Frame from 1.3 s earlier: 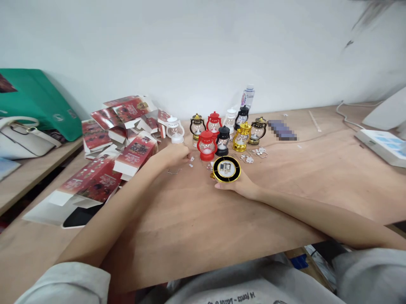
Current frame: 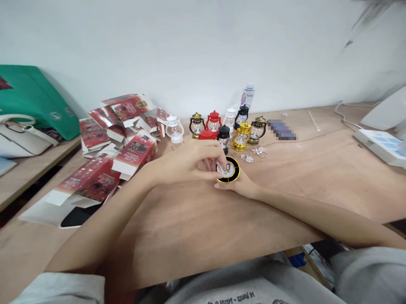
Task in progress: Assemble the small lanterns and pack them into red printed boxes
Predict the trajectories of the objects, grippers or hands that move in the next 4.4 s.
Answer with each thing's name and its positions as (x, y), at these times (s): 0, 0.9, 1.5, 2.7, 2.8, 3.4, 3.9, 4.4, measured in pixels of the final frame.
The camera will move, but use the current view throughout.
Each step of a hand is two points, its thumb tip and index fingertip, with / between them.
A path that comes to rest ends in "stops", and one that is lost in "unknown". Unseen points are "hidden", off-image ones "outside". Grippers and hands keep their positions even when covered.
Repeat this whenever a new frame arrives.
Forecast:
left hand: (222, 174)/(223, 171) (221, 168)/(219, 172) (225, 166)/(220, 169) (224, 170)/(221, 170) (225, 174)/(225, 163) (226, 177)/(227, 165) (225, 180)/(221, 166) (224, 179)/(218, 165)

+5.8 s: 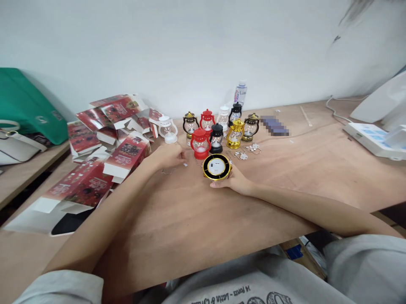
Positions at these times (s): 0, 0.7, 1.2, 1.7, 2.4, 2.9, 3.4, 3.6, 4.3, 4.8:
gold mini lantern: (217, 168) (217, 168) (217, 169) (217, 169) (218, 171) (218, 173) (218, 173) (217, 171) (218, 174) (226, 174)
white battery cover: (217, 166) (217, 167) (217, 167) (217, 169) (217, 170) (217, 172) (217, 172) (217, 170) (217, 173) (223, 174)
small clear plastic tab: (186, 165) (188, 157) (190, 150) (215, 159) hidden hidden hidden hidden hidden hidden
left hand: (183, 161)/(182, 162) (187, 163)/(186, 164) (189, 152)/(189, 152) (216, 160)/(216, 157) (215, 157)/(216, 158) (216, 159)/(213, 165) (213, 158)/(212, 167) (214, 157)/(211, 163) (213, 161)/(205, 169) (219, 173)/(214, 178)

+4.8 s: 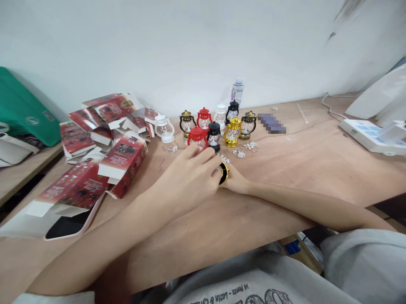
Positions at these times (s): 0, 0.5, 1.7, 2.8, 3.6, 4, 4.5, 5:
gold mini lantern: (223, 173) (228, 173) (215, 203) (208, 173) (209, 171) (208, 175) (207, 181) (207, 181)
thin wire lantern handle: hidden hidden hidden (170, 174) (175, 163) (186, 156) (195, 159) (194, 158)
left hand: (216, 173)/(211, 177) (220, 173)/(225, 164) (212, 174)/(210, 177) (175, 170)/(171, 171) (187, 149)/(183, 150) (200, 140)/(196, 141) (208, 146)/(207, 146) (205, 145)/(204, 145)
right hand: (208, 189)/(206, 172) (209, 178)/(208, 167) (221, 188)/(215, 167) (209, 188)/(202, 170) (209, 188)/(202, 169) (207, 192)/(199, 170) (207, 202)/(199, 178) (206, 200)/(200, 179)

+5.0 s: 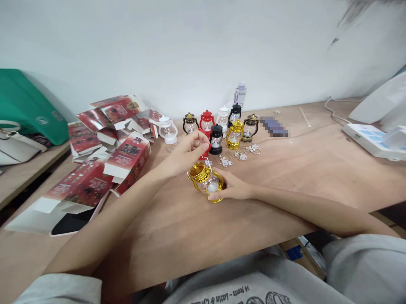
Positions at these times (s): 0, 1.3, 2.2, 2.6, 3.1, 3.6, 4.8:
thin wire lantern handle: (197, 159) (193, 163) (194, 159) (196, 159) (195, 158) (198, 158) (207, 178)
left hand: (208, 146)/(207, 146) (203, 145)/(203, 145) (196, 144)/(190, 143) (197, 146)/(190, 143) (196, 149)/(188, 146) (199, 149)/(191, 148) unknown
right hand: (208, 201)/(202, 180) (212, 207)/(203, 188) (212, 194)/(204, 181) (215, 191)/(207, 180) (214, 193)/(207, 181) (219, 193)/(211, 185) (211, 191)/(204, 173)

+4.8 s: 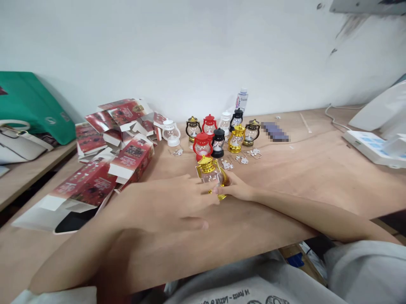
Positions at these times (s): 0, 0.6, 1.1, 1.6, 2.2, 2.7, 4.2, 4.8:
gold mini lantern: (211, 177) (211, 182) (214, 186) (212, 184) stops
thin wire lantern handle: (210, 180) (211, 192) (214, 195) (211, 192) stops
red printed box: (132, 158) (132, 158) (139, 167) (135, 125) (171, 116) (177, 122) (185, 118) (186, 122)
right hand: (213, 193)/(206, 176) (210, 200)/(205, 175) (212, 204)/(204, 176) (218, 200)/(206, 170) (233, 119)/(236, 97) (193, 138)/(193, 115) (202, 121)/(209, 124) (202, 125)/(198, 108)

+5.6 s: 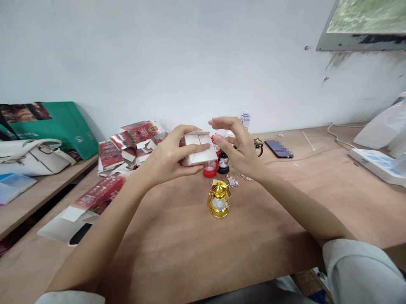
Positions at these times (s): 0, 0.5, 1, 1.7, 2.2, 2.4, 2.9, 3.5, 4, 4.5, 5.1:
gold mini lantern: (219, 198) (219, 198) (219, 198) (219, 198) (219, 198) (219, 198) (219, 198) (219, 198) (219, 198) (217, 201) (215, 157)
thin wire lantern handle: (219, 207) (219, 207) (219, 207) (219, 207) (219, 207) (219, 207) (219, 207) (219, 207) (219, 207) (218, 210) (220, 142)
red printed box: (199, 148) (199, 152) (199, 155) (199, 147) (199, 145) (199, 146) (199, 149) (194, 155) (170, 164) (183, 173) (194, 184)
left hand: (202, 166)/(212, 148) (205, 173)/(199, 137) (203, 175)/(201, 138) (201, 148)/(189, 135) (201, 150)/(187, 127) (202, 155)/(188, 126) (205, 162)/(192, 127) (182, 145)/(180, 136) (170, 156)/(159, 146) (178, 174)/(186, 168) (179, 178)/(187, 186)
right hand: (215, 139)/(211, 125) (207, 156)/(205, 145) (208, 156)/(201, 140) (214, 141)/(208, 132) (210, 145)/(206, 135) (211, 145)/(208, 132) (208, 154)/(206, 134) (211, 165)/(205, 145) (199, 178)/(192, 170) (218, 196)/(215, 190) (228, 140)/(217, 143)

